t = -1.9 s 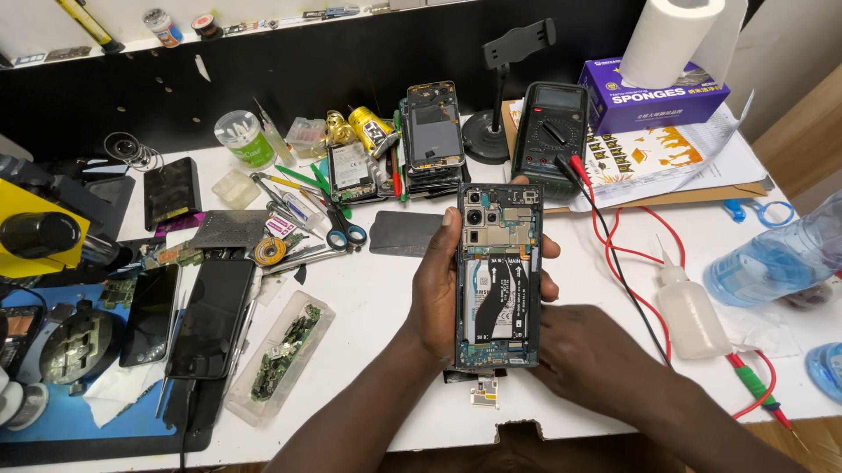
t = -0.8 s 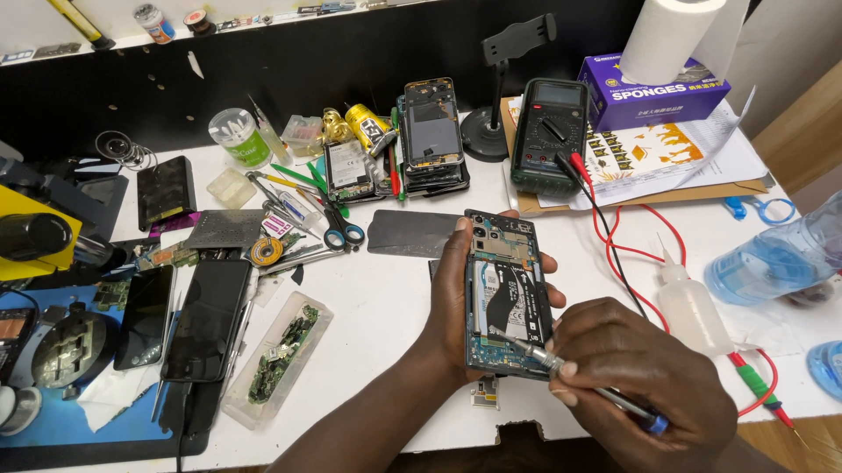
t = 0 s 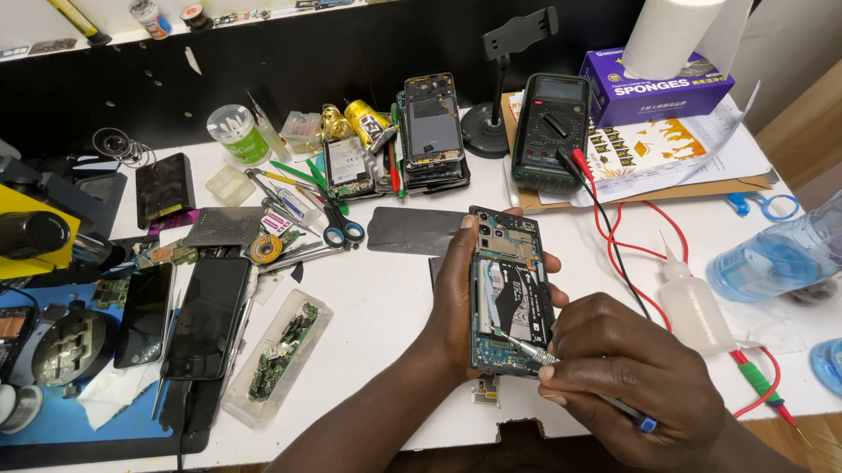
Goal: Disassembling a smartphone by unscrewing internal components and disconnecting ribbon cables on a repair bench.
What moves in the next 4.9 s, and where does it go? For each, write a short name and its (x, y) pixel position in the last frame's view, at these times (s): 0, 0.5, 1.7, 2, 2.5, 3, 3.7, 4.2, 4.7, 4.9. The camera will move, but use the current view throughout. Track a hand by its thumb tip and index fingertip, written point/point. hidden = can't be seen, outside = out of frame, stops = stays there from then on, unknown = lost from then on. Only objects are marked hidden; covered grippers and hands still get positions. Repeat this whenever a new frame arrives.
opened Samsung smartphone: (510, 290) (512, 292) (513, 290) (510, 288) (540, 314) (542, 317) (544, 316) (545, 316) (533, 305) (532, 299)
precision screwdriver with blue cap: (574, 377) (575, 377) (577, 375) (571, 374) (612, 331) (608, 330) (601, 319) (593, 330) (657, 385) (643, 386)
blue ribbon cable: (487, 292) (494, 299) (505, 303) (508, 303) (530, 332) (530, 332) (530, 335) (528, 328) (550, 296) (543, 308)
left hand: (472, 219)/(520, 218) (475, 219)/(527, 214) (477, 222)/(518, 210) (475, 218)/(516, 211) (533, 251)/(570, 209) (534, 255)/(574, 213) (537, 253)/(575, 221) (521, 240)/(574, 223) (491, 229)/(568, 223) (550, 281)/(541, 193)
right hand: (552, 395)/(541, 374) (554, 396)/(543, 380) (542, 366)/(538, 338) (520, 368)/(528, 328) (551, 317)/(547, 293) (546, 315)/(543, 301) (548, 314)/(549, 289) (549, 315)/(545, 309) (607, 326)/(614, 319) (592, 344)/(597, 329)

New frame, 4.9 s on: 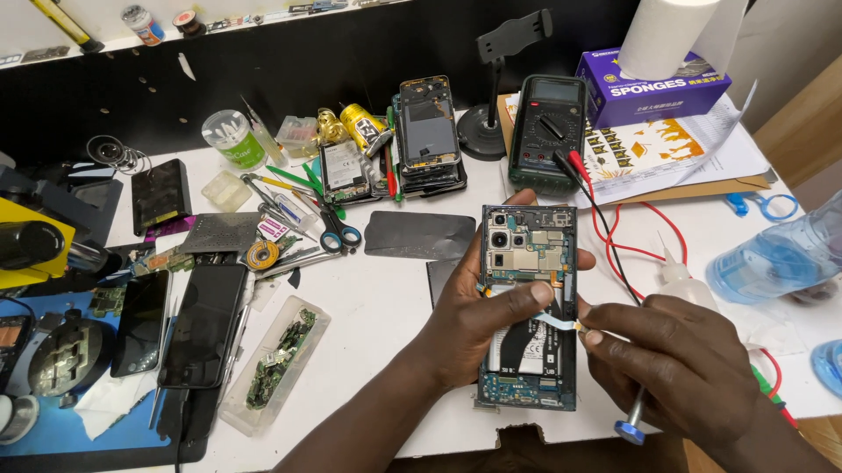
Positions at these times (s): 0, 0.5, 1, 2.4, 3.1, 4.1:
opened Samsung smartphone: (528, 306) (534, 309) (534, 308) (627, 220) (627, 218) (689, 284)
precision screwdriver with blue cap: (641, 394) (632, 399) (634, 398) hidden hidden outside
blue ribbon cable: (539, 315) (533, 321) (533, 318) (630, 274) (645, 288) (729, 267)
left hand: (544, 289)/(536, 199) (555, 310)/(540, 194) (556, 308)/(541, 197) (544, 88)/(722, 114) (544, 76)/(705, 93) (773, 280)/(797, 236)
right hand: (589, 351)/(594, 336) (582, 354)/(583, 345) (587, 343)/(572, 335) (751, 285)/(728, 289) (758, 277)/(757, 297) (766, 235)/outside

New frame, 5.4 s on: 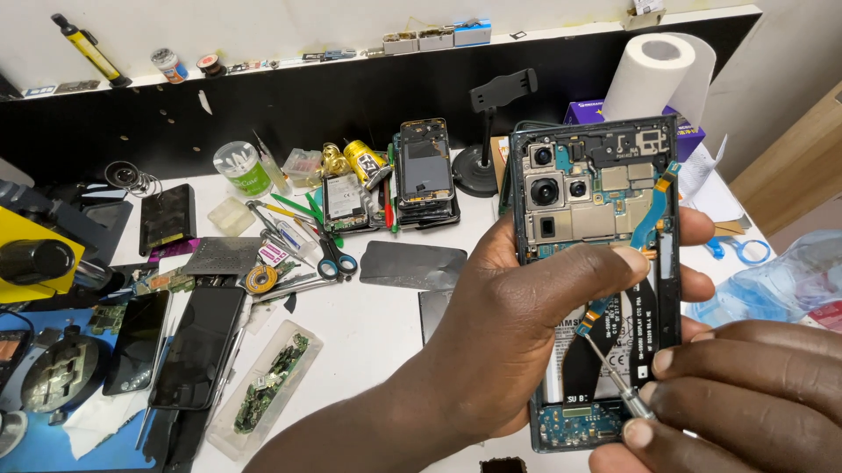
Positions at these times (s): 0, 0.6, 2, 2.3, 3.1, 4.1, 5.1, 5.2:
opened Samsung smartphone: (600, 286) (609, 343) (521, 389) (549, 419) (542, 435) (542, 453) (498, 409) (499, 412)
precision screwdriver with blue cap: (645, 414) hidden (722, 315) (754, 389) outside (642, 467) (648, 472) outside
blue ribbon cable: (635, 250) (644, 320) (601, 348) (579, 349) outside outside (524, 392) (523, 392)
left hand: (644, 257)/(692, 227) (664, 327)/(681, 253) (514, 401)/(475, 291) (549, 391)/(544, 379) (550, 425)/(540, 436) outside (487, 355)/(488, 377) (489, 357)/(493, 379)
right hand: outside/(626, 425) (777, 364)/(790, 312) (639, 303)/(634, 276) (641, 325)/(647, 308) outside/(682, 411) outside (590, 399)/(540, 386) (576, 426)/(519, 414)

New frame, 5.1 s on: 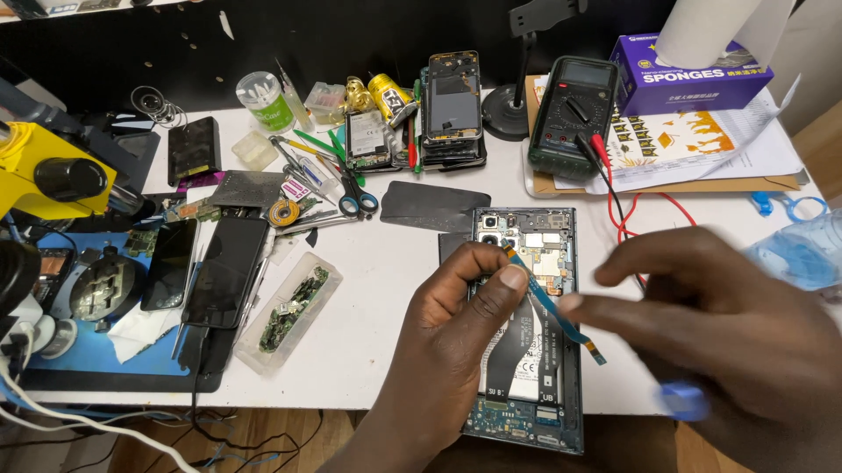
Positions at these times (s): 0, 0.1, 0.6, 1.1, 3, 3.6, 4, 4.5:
opened Samsung smartphone: (525, 326) (526, 328) (550, 290) (589, 290) (636, 293) (604, 284) (590, 278) (595, 276)
precision screwdriver with blue cap: (679, 392) (643, 399) (680, 323) (763, 370) outside outside outside (762, 368)
blue ribbon cable: (554, 310) (552, 311) (618, 269) (703, 214) hidden (791, 350) (711, 330) (604, 335)
left hand: (518, 272)/(517, 295) (520, 274)/(522, 297) (519, 309)/(506, 199) (587, 457)/(511, 207) (625, 447)/(606, 257) (559, 443)/(562, 239) (580, 417)/(550, 228) (586, 423)/(553, 227)
right hand: (622, 323)/(571, 305) (604, 347)/(546, 333) (609, 266)/(569, 255) (695, 280)/(675, 254) outside/(810, 331) outside/(783, 337) (760, 321)/(807, 230) (619, 330)/(648, 281)

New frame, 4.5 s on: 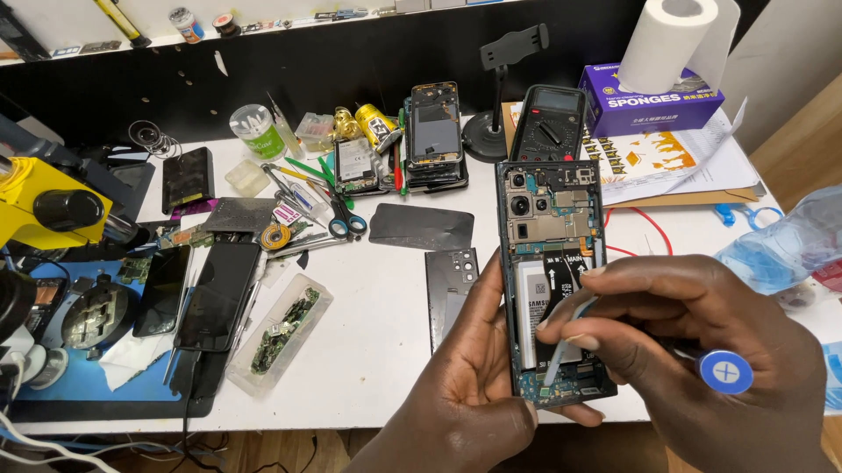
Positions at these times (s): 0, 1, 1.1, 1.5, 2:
opened Samsung smartphone: (555, 282) (539, 266) (541, 265) (550, 266) (561, 268)
blue ribbon cable: (566, 335) (602, 421) stops
left hand: (552, 417)/(518, 239) (534, 385)/(502, 233) (533, 387)/(502, 235) (531, 388)/(490, 249) (528, 388)/(497, 256)
right hand: (578, 330)/(600, 285) (681, 453)/(619, 436) (669, 447)/(619, 440) (656, 463)/(618, 446) (647, 464)/(616, 443)

